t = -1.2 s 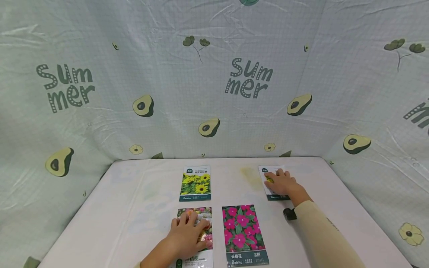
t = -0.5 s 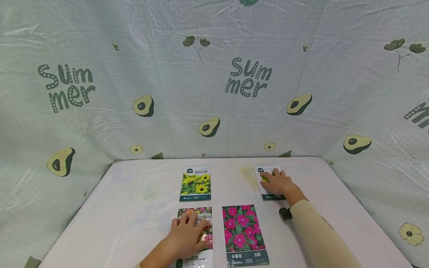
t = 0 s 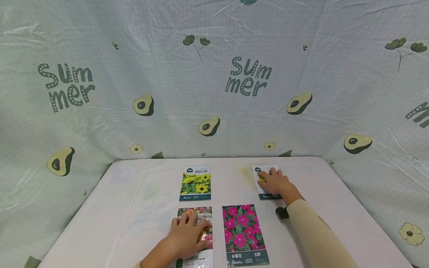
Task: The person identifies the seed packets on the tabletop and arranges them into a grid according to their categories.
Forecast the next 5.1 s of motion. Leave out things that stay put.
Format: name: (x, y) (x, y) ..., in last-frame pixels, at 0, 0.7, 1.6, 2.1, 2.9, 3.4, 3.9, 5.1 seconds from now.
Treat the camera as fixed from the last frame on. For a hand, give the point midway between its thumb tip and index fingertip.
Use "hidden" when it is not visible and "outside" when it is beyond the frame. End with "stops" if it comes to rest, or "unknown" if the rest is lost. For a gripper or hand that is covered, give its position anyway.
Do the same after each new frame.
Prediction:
white seed packet with yellow dandelion bouquet: (267, 182) (264, 183) (259, 182) (256, 183) (252, 182) (250, 182) (248, 182) (242, 182)
right hand: (255, 178) (251, 178) (247, 178) (244, 178) (241, 178) (239, 177) (236, 177) (230, 177)

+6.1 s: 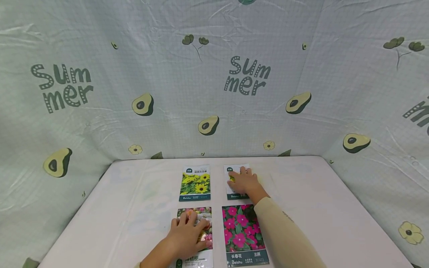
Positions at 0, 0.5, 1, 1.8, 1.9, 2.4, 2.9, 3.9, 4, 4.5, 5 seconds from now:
right hand: (226, 177) (225, 177) (224, 178) (220, 177) (220, 177) (220, 177) (220, 177) (219, 177) (220, 177) (221, 177) (221, 187)

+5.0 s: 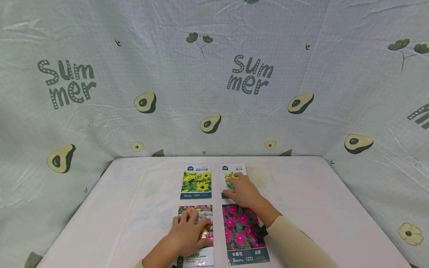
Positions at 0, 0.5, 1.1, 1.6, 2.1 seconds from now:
right hand: (222, 186) (223, 211) (225, 233) stops

